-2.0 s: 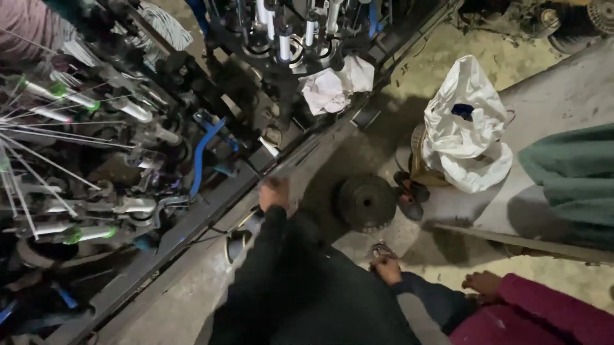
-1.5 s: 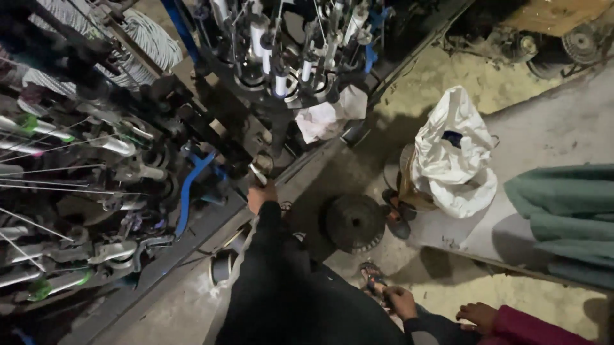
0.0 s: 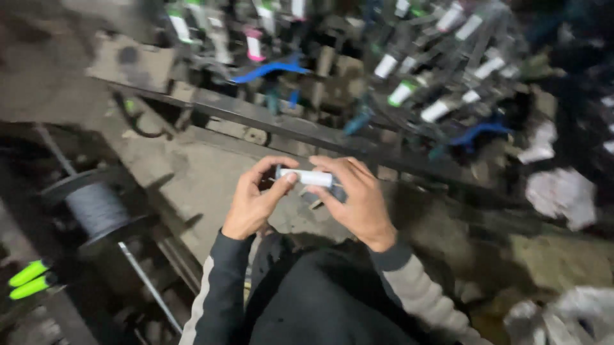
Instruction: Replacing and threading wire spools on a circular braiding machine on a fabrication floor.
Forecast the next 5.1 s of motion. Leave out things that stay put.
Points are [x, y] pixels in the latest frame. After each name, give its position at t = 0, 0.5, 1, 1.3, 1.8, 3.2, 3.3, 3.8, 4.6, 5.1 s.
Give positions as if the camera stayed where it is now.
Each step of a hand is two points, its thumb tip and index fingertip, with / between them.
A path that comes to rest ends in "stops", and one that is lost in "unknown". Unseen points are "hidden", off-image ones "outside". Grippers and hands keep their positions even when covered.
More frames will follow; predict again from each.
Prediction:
white thread bobbin with blue ends: [305, 177] [145, 124] [134, 31] [139, 20] [88, 43] outside outside outside outside outside
left hand: [295, 176]/[295, 164] [167, 138]/[162, 125] [155, 65]/[151, 51] [143, 50]/[150, 38] [102, 64]/[108, 49] outside outside outside outside/[54, 1] outside/[76, 9]
right hand: [311, 187]/[312, 162] [174, 118]/[184, 121] [153, 15]/[163, 34] outside/[164, 20] outside/[113, 14] [112, 12]/[116, 1] [123, 2]/outside [205, 49]/[208, 49] outside outside

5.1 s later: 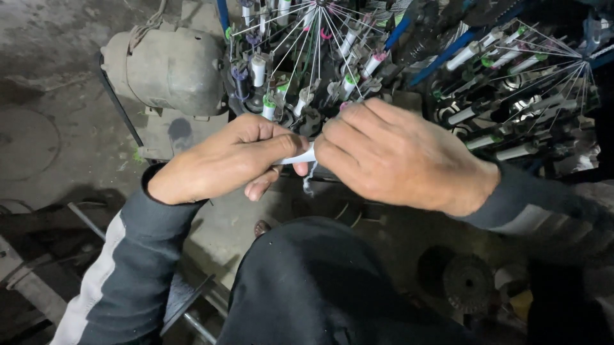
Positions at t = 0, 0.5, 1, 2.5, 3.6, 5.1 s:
white thread bobbin with blue ends: [302, 154] [307, 140] [311, 133] [299, 135] [314, 107] [316, 108]
left hand: [306, 141]/[303, 182] [305, 128]/[301, 169] [308, 120]/[295, 167] [294, 123]/[304, 161] [317, 118]/[324, 99] [322, 118]/[316, 103]
right hand: [318, 142]/[334, 144] [329, 129]/[329, 125] [325, 115]/[337, 129] [319, 134]/[310, 119] [332, 98]/[331, 92] [333, 95]/[341, 101]

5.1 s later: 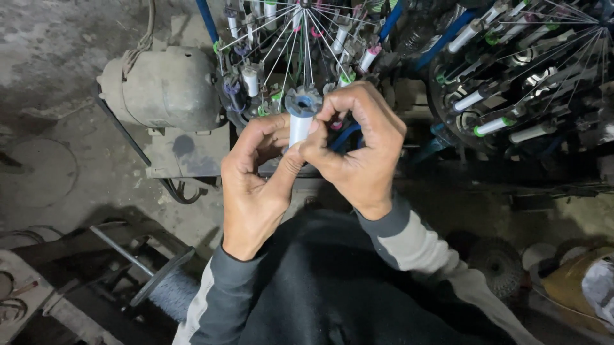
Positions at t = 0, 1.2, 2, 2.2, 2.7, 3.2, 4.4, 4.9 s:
white thread bobbin with blue ends: [300, 131] [285, 117] [286, 120] [277, 120] [291, 125] [303, 135] [295, 187] [258, 134]
left hand: [308, 143]/[301, 126] [295, 123]/[281, 119] [296, 129]/[287, 113] [289, 127]/[283, 124] [286, 127]/[308, 143] [297, 136]/[320, 148] [303, 198]/[316, 177] [274, 138]/[269, 133]
right hand: [316, 118]/[325, 123] [327, 102]/[320, 111] [332, 113]/[323, 115] [335, 109]/[330, 120] [348, 124]/[338, 126] [373, 119]/[356, 132] [406, 30]/[399, 41] [364, 136]/[354, 144]

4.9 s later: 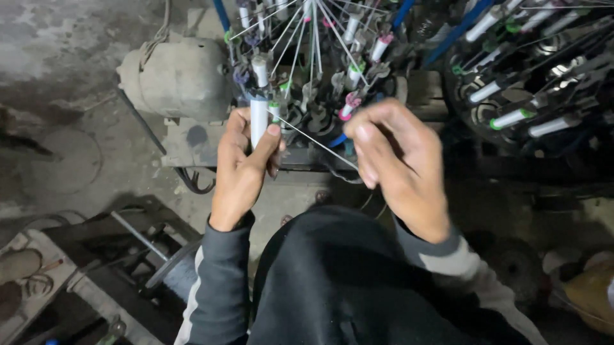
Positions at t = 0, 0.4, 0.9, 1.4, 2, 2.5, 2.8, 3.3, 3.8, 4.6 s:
white thread bobbin with blue ends: [259, 125] [265, 132] [266, 140] [277, 148] [275, 177] [300, 228] [285, 225] [285, 229] [286, 179] [294, 146]
left hand: [274, 128]/[271, 124] [284, 133]/[279, 136] [295, 133]/[296, 138] [305, 133]/[300, 138] [259, 126]/[282, 124] [291, 172]/[312, 196] [296, 187]/[290, 194] [302, 197]/[286, 211] [266, 141]/[306, 155] [302, 135]/[301, 130]
right hand: [359, 126]/[350, 135] [298, 117]/[294, 121] [319, 124]/[311, 129] [335, 130]/[324, 139] [328, 171]/[319, 184] [352, 144]/[346, 155] [353, 169]/[350, 183] [424, 152]/[423, 161] [308, 162]/[300, 131] [356, 129]/[339, 153]

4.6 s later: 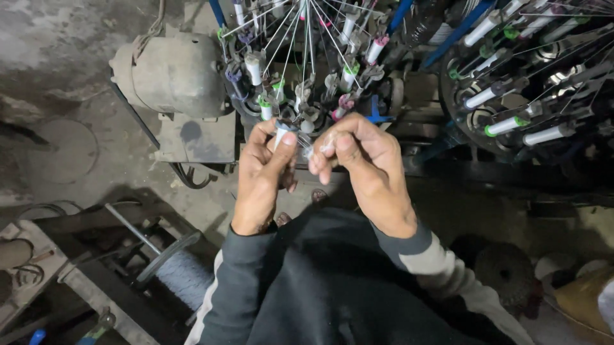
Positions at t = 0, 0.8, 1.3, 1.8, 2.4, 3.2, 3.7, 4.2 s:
white thread bobbin with blue ends: [281, 146] [229, 145] [209, 137] [247, 150] [281, 146] [264, 146] [265, 144] [272, 141]
left hand: [289, 136]/[289, 130] [230, 142]/[245, 171] [211, 130]/[231, 135] [239, 139]/[256, 131] [276, 144]/[294, 145] [255, 148]/[274, 130] [271, 160]/[259, 140] [273, 160]/[264, 143]
right hand: [338, 134]/[322, 156] [351, 99]/[355, 120] [344, 125]/[342, 148] [299, 137]/[291, 151] [331, 95]/[317, 114] [280, 137]/[278, 121] [275, 136]/[275, 133] [290, 134]/[296, 136]

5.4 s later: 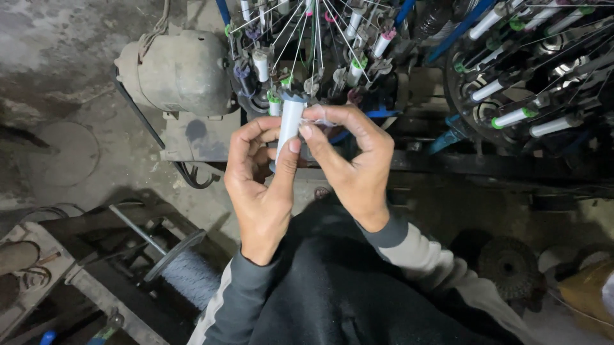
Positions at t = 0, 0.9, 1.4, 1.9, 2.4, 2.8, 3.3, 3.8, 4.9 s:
white thread bobbin with blue ends: [289, 131] [286, 138] [290, 167] [293, 159] [292, 155] [288, 148] [287, 145] [285, 140] [284, 140]
left hand: [296, 140]/[281, 126] [286, 141]/[283, 130] [286, 144]/[282, 163] [290, 135]/[283, 155] [293, 124]/[276, 155] [290, 109]/[270, 148] [295, 109]/[261, 149] [289, 103]/[255, 147] [279, 117]/[268, 140]
right hand: [305, 126]/[309, 116] [338, 127]/[337, 99] [313, 192]/[310, 160] [316, 184]/[314, 157] [312, 179]/[321, 164] [312, 185]/[314, 151] [313, 149]/[312, 140] [309, 131]/[319, 142] [328, 118]/[324, 121]

